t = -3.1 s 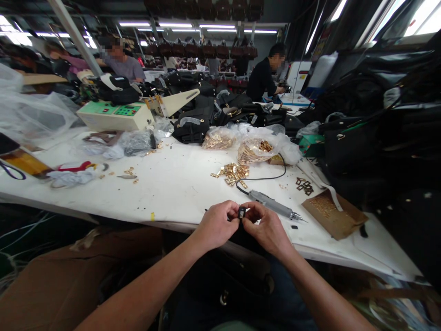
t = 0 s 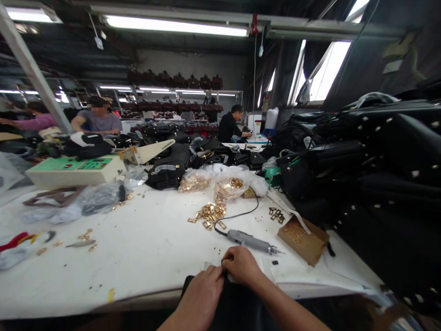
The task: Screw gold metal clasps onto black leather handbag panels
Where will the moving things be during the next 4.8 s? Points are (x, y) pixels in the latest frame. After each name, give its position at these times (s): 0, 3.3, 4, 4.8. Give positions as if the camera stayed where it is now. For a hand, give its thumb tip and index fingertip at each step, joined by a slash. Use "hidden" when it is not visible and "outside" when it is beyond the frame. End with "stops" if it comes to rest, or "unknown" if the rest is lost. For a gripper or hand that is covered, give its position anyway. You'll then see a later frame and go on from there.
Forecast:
black leather handbag: (231, 308) (232, 292) (234, 302) outside
left hand: (218, 288)/(225, 283) (223, 295)/(227, 278) (222, 293)/(230, 276) (229, 300)/(231, 280)
right hand: (228, 265)/(223, 266) (270, 208)/(272, 207) (266, 206)/(266, 205) (231, 264)/(230, 258)

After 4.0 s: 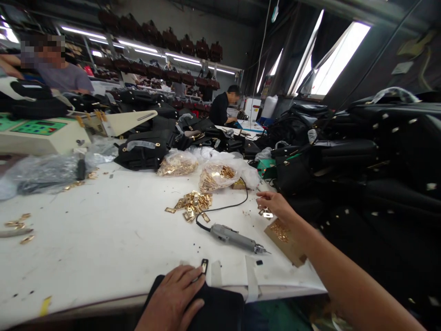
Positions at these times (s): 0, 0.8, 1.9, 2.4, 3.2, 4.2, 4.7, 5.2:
black leather handbag: (210, 309) outside outside outside outside outside outside (204, 320)
left hand: (197, 297)/(208, 279) (204, 307)/(209, 284) (204, 306)/(210, 285) (205, 305)/(210, 282) (205, 307)/(210, 284) (205, 304)/(211, 280) (205, 304)/(211, 280) (199, 302)/(210, 280)
right hand: (257, 200)/(256, 199) (211, 265)/(210, 256) (207, 264)/(205, 267) (207, 264)/(207, 266) (207, 265)/(207, 268) (211, 261)/(209, 266) (210, 262)/(208, 266) (237, 240)/(234, 230)

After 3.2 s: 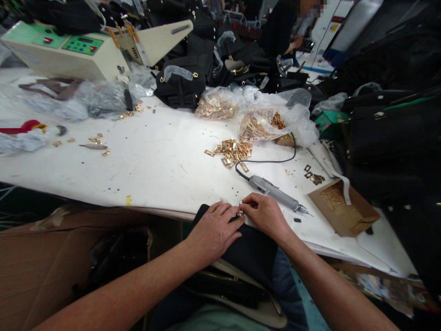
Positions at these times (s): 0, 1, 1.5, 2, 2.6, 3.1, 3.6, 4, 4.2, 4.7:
black leather handbag: (239, 258) (239, 255) (239, 254) (239, 243) (241, 247) (238, 248) (238, 256) (235, 258) stops
gray electric screwdriver: (275, 193) (275, 193) (275, 193) (272, 189) (270, 139) (261, 141) (292, 185) (284, 189) stops
right hand: (242, 205)/(241, 208) (246, 204)/(244, 207) (246, 204)/(243, 206) (276, 193)/(274, 184) (252, 139)/(250, 144) (245, 141)/(246, 147) (281, 176)/(274, 178) (271, 180)/(266, 184) stops

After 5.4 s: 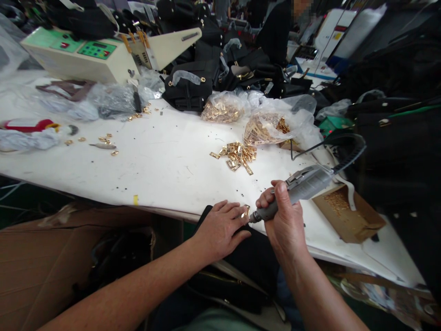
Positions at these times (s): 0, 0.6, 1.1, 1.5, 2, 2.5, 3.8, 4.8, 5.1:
black leather handbag: (240, 260) (240, 257) (241, 258) (242, 258) (240, 260) (244, 249) (242, 264) stops
gray electric screwdriver: (293, 192) (286, 182) (276, 181) (271, 177) (351, 169) (381, 170) (302, 190) (296, 193) (296, 193)
left hand: (250, 234)/(253, 220) (248, 235)/(251, 221) (247, 236)/(251, 221) (248, 235)/(252, 221) (242, 226)/(250, 222) (241, 220)/(244, 222) (245, 231)/(247, 219) (247, 230)/(246, 229) (248, 230)/(245, 230)
right hand: (281, 183)/(275, 187) (266, 176)/(265, 181) (249, 182)/(251, 186) (247, 184)/(251, 193) (317, 165)/(307, 167) (350, 156)/(345, 160) (282, 183)/(278, 187) (273, 186)/(271, 191) (273, 186)/(271, 190)

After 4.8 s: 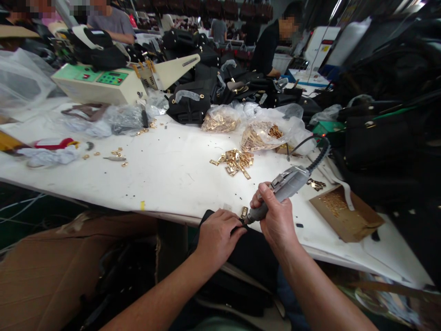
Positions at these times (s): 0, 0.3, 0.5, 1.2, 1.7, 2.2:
gray electric screwdriver: (282, 190) (282, 190) (282, 191) (282, 192) (282, 186) (269, 187)
right hand: (262, 186)/(262, 191) (262, 186)/(263, 191) (262, 186)/(263, 191) (263, 187)/(263, 192) (259, 182)/(261, 186) (244, 189)/(247, 191)

